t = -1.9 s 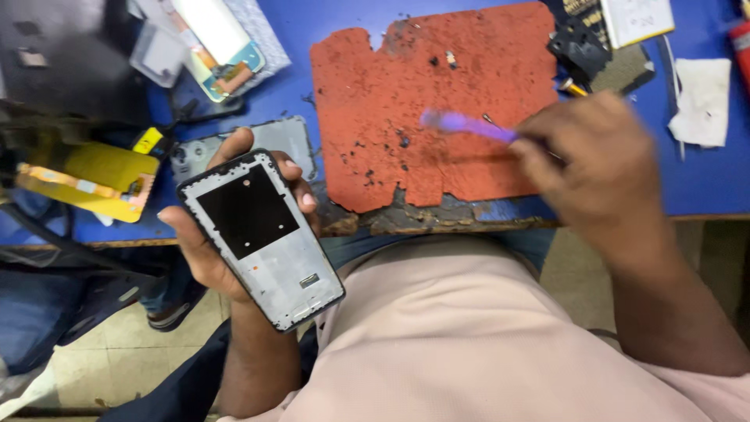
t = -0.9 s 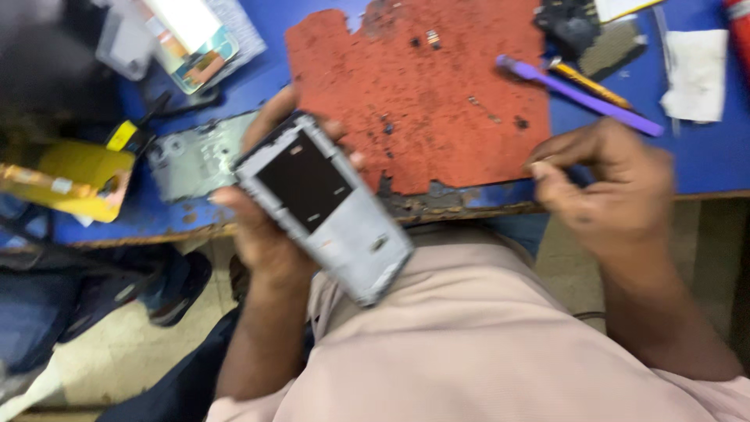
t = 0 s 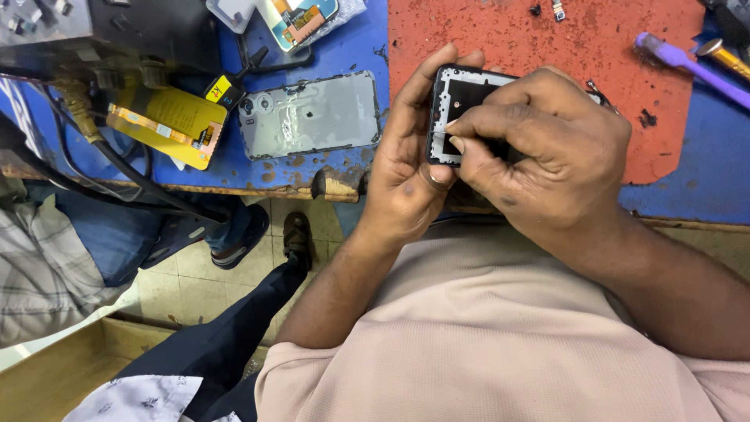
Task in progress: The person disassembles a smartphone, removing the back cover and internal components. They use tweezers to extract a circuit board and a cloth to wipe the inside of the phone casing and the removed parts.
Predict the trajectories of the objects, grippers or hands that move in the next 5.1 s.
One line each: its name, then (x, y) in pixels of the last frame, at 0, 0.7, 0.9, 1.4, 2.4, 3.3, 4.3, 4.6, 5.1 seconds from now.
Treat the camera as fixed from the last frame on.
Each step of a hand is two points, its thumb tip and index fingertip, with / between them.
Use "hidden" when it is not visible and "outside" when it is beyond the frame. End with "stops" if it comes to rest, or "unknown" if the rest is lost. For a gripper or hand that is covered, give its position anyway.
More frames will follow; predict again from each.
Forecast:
smartphone chassis with circuit board: (516, 123) (514, 129) (516, 131) (513, 129) (447, 183) (446, 190) (439, 184) (433, 183) (438, 174)
thin metal cutter blade: (451, 132) (445, 156) (449, 165) (456, 129) hidden (404, 110) (398, 108) (395, 143) (380, 178)
left hand: (445, 172)/(441, 65) (448, 170)/(445, 67) (449, 175)/(448, 70) (449, 175)/(444, 71) (378, 118)/(446, 72) (382, 107)/(455, 77) (391, 91)/(463, 76) (386, 91)/(462, 73) (379, 88)/(459, 80)
right hand: (462, 136)/(466, 120) (455, 157)/(458, 146) (460, 165)/(457, 153) (465, 140)/(467, 126) (449, 120)/(440, 102) (441, 117)/(433, 102) (443, 112)/(431, 102) (441, 142)/(429, 129) (430, 178)/(413, 163)

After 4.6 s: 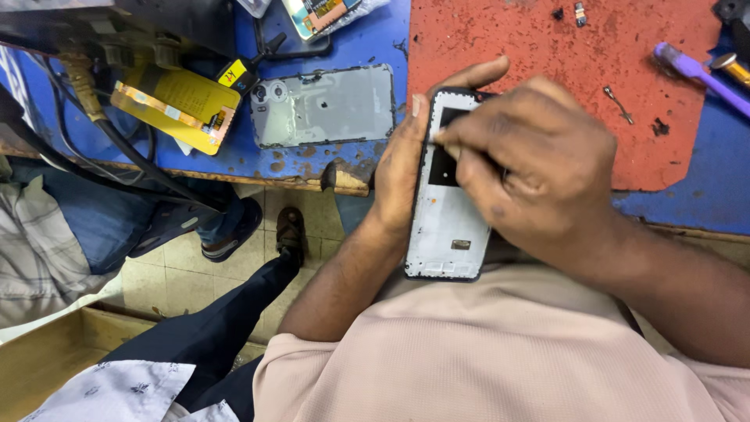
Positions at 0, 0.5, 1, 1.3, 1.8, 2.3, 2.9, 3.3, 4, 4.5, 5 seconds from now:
smartphone chassis with circuit board: (451, 185) (457, 177) (457, 168) (457, 159) (456, 137) (455, 131) (393, 118) (422, 90) (437, 99) (420, 87) (437, 64)
thin metal cutter blade: (437, 142) (423, 176) (412, 204) (409, 188) (395, 203) (391, 234) (574, 164) (586, 175) stops
small white wiping cloth: hidden hidden hidden hidden hidden hidden outside outside (579, 143) (388, 164) (380, 116)
left hand: (413, 91)/(486, 79) (405, 88)/(483, 85) (402, 80)/(477, 63) (406, 63)/(478, 65) (401, 39)/(469, 38) (403, 39)/(474, 35) (302, 66)/(371, 33) (329, 84)/(394, 36) (322, 76)/(425, 16) (328, 70)/(425, 13) (327, 70)/(422, 9)
right hand: (465, 145)/(456, 132) (452, 181)/(438, 164) (438, 198)/(427, 188) (440, 181)/(429, 170) (433, 199)/(420, 186) (427, 225)/(411, 211) (579, 175)/(569, 165) outside unknown

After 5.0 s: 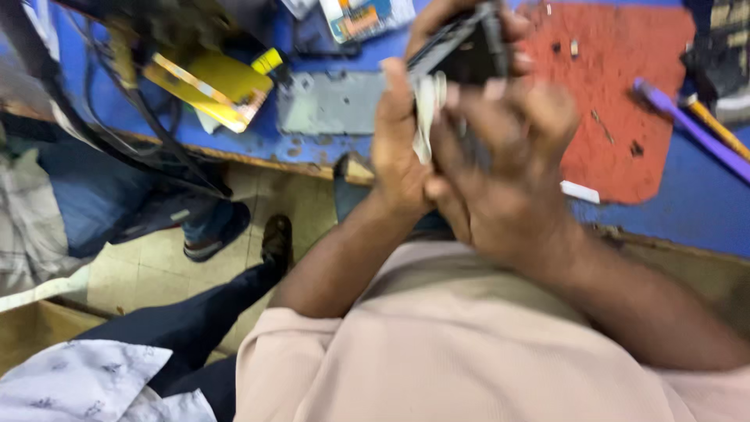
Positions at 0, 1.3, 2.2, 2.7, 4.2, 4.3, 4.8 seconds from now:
smartphone chassis with circuit board: (459, 82) (401, 82) (420, 85) (427, 98) (502, 145) (493, 143) (505, 147)
small white wiping cloth: (428, 115) (450, 176) (498, 89) (464, 52) (531, 24) (545, 21) (534, 28)
left hand: (358, 73)/(450, 32) (270, 51)/(358, 1) (307, 88)/(395, 9) (329, 78)/(432, 23) (482, 53)/(549, 92) (466, 55)/(535, 47) (478, 50)/(526, 16)
right hand: (422, 187)/(430, 126) (470, 183)/(462, 166) (447, 178)/(457, 74) (432, 151)/(436, 45) (526, 75)/(533, 61) (534, 70)/(543, 58) (523, 80)/(533, 60)

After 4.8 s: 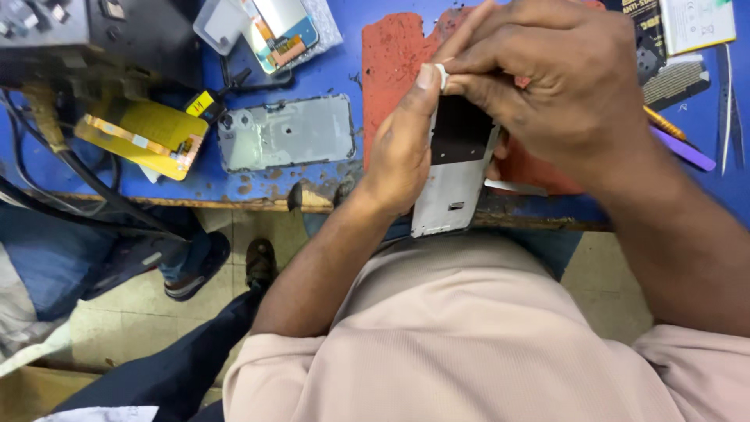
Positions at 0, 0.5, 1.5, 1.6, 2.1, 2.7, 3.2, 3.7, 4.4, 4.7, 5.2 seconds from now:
smartphone chassis with circuit board: (457, 158) (428, 148) (452, 142) (447, 136) (441, 145) (448, 156) (479, 190) (509, 224) (542, 230) (633, 303) (486, 278)
small white wiping cloth: (442, 77) (527, 57) (481, 61) (470, 52) (461, 51) (492, 27) (474, 113) (578, 125) (589, 265) outside (602, 302)
left hand: (420, 64)/(469, 21) (363, 64)/(430, 19) (387, 76)/(472, 53) (385, 85)/(464, 57) (387, 90)/(454, 52) (451, 46)/(507, 106) (489, 191)/(492, 151) (463, 180)/(489, 165) (352, 175)/(369, 173) (286, 264)/(287, 251) (343, 323)/(324, 214)
right hand: (470, 88)/(478, 69) (540, 46)/(549, 46) (505, 81)/(497, 66) (490, 78)/(480, 63) (474, 77)/(462, 50) (521, 65)/(515, 49) (501, 143)/(500, 129) (615, 148)/(615, 146) (607, 274)/(598, 270) (726, 319)/(703, 310) (637, 312)/(607, 293)

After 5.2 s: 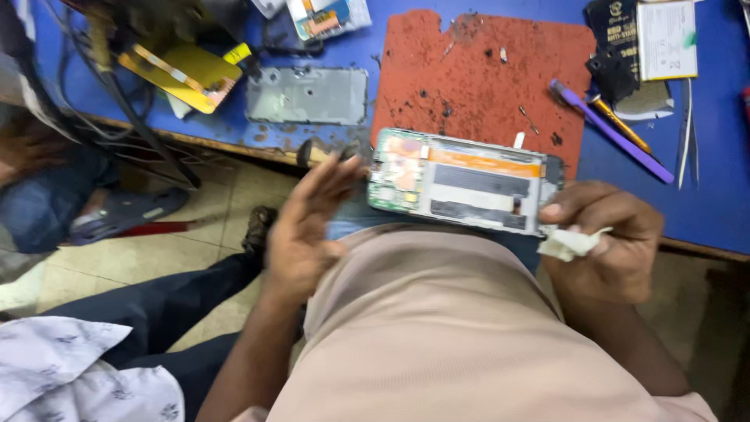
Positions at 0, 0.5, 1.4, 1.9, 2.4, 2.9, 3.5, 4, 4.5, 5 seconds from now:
smartphone chassis with circuit board: (464, 184) (338, 126) (247, 90) (248, 91) (264, 48) outside outside outside outside outside
small white wiping cloth: (571, 243) (473, 213) (396, 90) (466, 37) outside outside outside outside outside outside
left hand: (329, 253)/(321, 166) (310, 171)/(339, 60) (200, 106)/(284, 57) (209, 109)/(294, 63) (214, 62)/(300, 18) outside outside outside outside outside
right hand: (601, 245)/(575, 238) (504, 214)/(486, 209) (409, 113)/(397, 93) (462, 31)/(471, 27) outside outside outside outside outside outside

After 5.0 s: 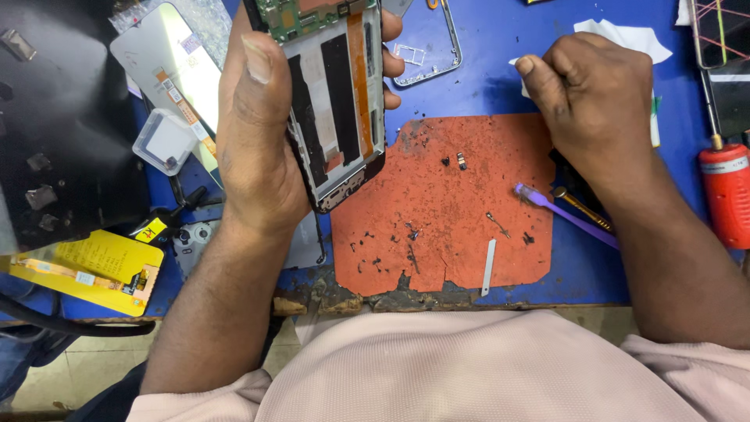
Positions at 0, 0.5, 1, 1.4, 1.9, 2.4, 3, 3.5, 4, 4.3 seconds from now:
smartphone chassis with circuit board: (326, 82) (334, 86) (335, 88) (333, 84) (379, 105) (404, 122) (445, 140) (401, 105) (411, 144) (416, 148)
small white wiping cloth: (520, 73) (525, 77) (523, 77) (547, 57) (592, 40) (593, 38) (584, 30) stops
metal tweezers: (665, 195) (665, 195) (665, 195) (665, 195) (665, 195) (665, 195) (665, 195) (665, 195) (700, 74) (591, 93)
left hand: (250, 75)/(322, 1) (256, 81)/(334, 17) (257, 86)/(330, 25) (256, 76)/(344, 20) (296, 33)/outside (327, 49)/(420, 7) (403, 83)/(462, 42) (425, 81)/(404, 31) (429, 106)/(431, 63) (435, 116)/(433, 73)
right hand: (520, 63)/(551, 82) (521, 87)/(551, 89) (522, 81)/(546, 86) (586, 63)/(593, 61) (625, 42)/(641, 18) (605, 54)/(627, 37) (617, 80)/(623, 67) (675, 182)/(707, 170) (635, 113)/(664, 81) (524, 112)/(549, 94)

